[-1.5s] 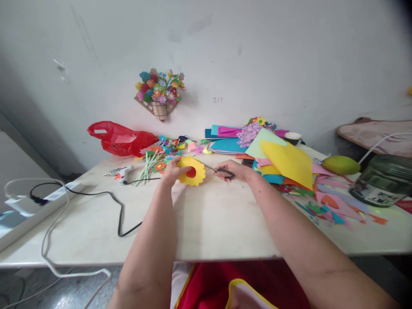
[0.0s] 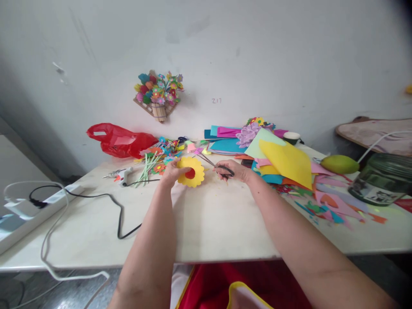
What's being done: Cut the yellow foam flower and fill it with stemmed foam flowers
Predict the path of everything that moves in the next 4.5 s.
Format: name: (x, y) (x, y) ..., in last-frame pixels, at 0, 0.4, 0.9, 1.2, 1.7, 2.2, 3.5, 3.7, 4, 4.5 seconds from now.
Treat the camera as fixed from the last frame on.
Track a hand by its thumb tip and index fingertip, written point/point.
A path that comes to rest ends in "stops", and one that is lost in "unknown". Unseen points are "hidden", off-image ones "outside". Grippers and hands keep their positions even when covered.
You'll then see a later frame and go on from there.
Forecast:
orange foam cone with yellow flower-shaped top: (191, 173) (194, 171) (199, 178) (200, 179) (196, 178) stops
left hand: (192, 169)/(188, 164) (196, 167)/(191, 163) (197, 171)/(195, 168) (198, 171)/(196, 172) (196, 168)/(191, 171) stops
right hand: (214, 171)/(216, 174) (208, 172)/(209, 164) (210, 169)/(209, 162) (209, 170)/(209, 163) (210, 170)/(210, 172) (209, 173)/(213, 178) (204, 176)/(208, 176) stops

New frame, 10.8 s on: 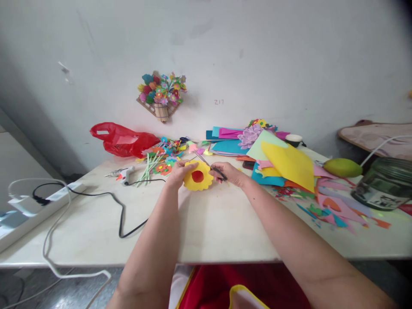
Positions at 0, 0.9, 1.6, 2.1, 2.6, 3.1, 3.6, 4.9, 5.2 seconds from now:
orange foam cone with yellow flower-shaped top: (198, 176) (204, 174) (202, 168) (191, 161) (194, 159) (198, 162) (197, 163) (203, 151) (196, 154)
black-handled scissors: (211, 167) (218, 160) (220, 157) (226, 165) (236, 168) stops
left hand: (198, 164)/(193, 169) (192, 158)/(195, 163) (192, 159)/(189, 166) (179, 153)/(180, 160) (182, 151)/(185, 154) (179, 148)/(183, 145) (186, 151)/(197, 152) (185, 152)/(199, 155) (197, 155)/(200, 154)
right hand: (208, 174)/(211, 174) (212, 167)/(214, 159) (213, 163)/(216, 157) (228, 170)/(230, 169) (208, 175)/(208, 158) (207, 171)/(207, 166) (204, 174)/(205, 169) (209, 163)/(214, 155) (204, 168)/(206, 154)

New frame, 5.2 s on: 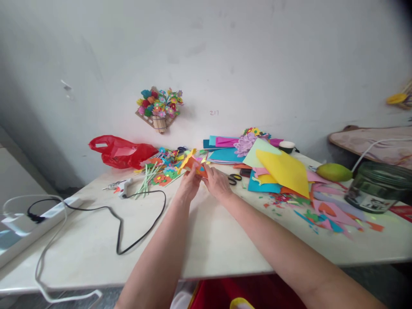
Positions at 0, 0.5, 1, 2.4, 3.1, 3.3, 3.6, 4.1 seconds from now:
orange foam cone with yellow flower-shaped top: (194, 164) (187, 170) (184, 173) hidden (207, 171) (208, 171) (208, 171) (203, 169)
left hand: (195, 166)/(198, 164) (181, 167)/(191, 163) (175, 167)/(191, 166) unknown
right hand: (202, 178)/(204, 164) (198, 183)/(200, 183) (197, 188)/(201, 187) (221, 165)/(217, 160) (208, 168)/(206, 160) (210, 168)/(208, 162) (214, 166)/(208, 158) (217, 162)/(212, 159)

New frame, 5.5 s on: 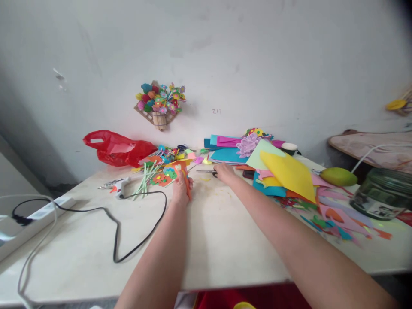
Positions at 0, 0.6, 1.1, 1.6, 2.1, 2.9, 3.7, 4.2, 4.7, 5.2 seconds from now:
orange foam cone with yellow flower-shaped top: (183, 172) (183, 168) (192, 163) (186, 163) (186, 165) (191, 162) (189, 164) (170, 164) (121, 163) (112, 170)
left hand: (179, 168)/(188, 173) (177, 165)/(188, 172) (203, 172)/(196, 173) (199, 171)/(193, 175) (198, 171)/(193, 174) (203, 171)/(197, 173) (198, 170)/(194, 179) (183, 173)/(178, 179) (138, 170)/(136, 174) (130, 176)/(126, 179)
right hand: (220, 172)/(215, 172) (194, 180)/(193, 175) (229, 181)/(232, 174) (220, 196)/(217, 185) (193, 188)/(192, 182) (231, 178)/(233, 179) (200, 179)/(205, 185) (191, 180)/(189, 181) (167, 178)/(163, 176) (141, 186)/(141, 190)

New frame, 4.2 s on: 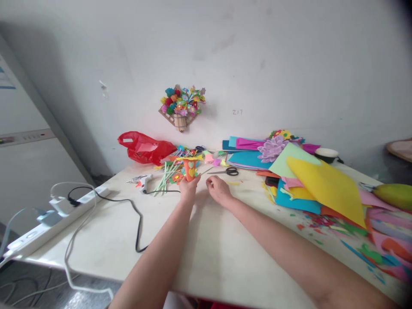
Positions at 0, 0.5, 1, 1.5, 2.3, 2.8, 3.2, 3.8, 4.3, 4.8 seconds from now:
orange foam cone with yellow flower-shaped top: (189, 165) (146, 160) (138, 167) (139, 166) (137, 168) (145, 159) (155, 157) (145, 161) stops
bunch of foam flowers with light green stems: (169, 172) (169, 172) (171, 168) (172, 167) (181, 161) (193, 149) (210, 150) (212, 172) stops
left hand: (201, 174)/(195, 180) (160, 168)/(158, 171) (152, 173)/(150, 175) (154, 173)/(152, 175) (152, 172)/(151, 175) (160, 166)/(158, 168) (169, 164)/(166, 166) (160, 166)/(158, 169) stops
right hand: (209, 182)/(206, 183) (185, 178)/(182, 175) (162, 183)/(162, 187) (162, 183)/(163, 185) (175, 176)/(174, 177) (193, 145)/(188, 145) (205, 161)/(198, 160) (180, 169)/(178, 164) (179, 165)/(172, 161) (175, 165)/(172, 164)

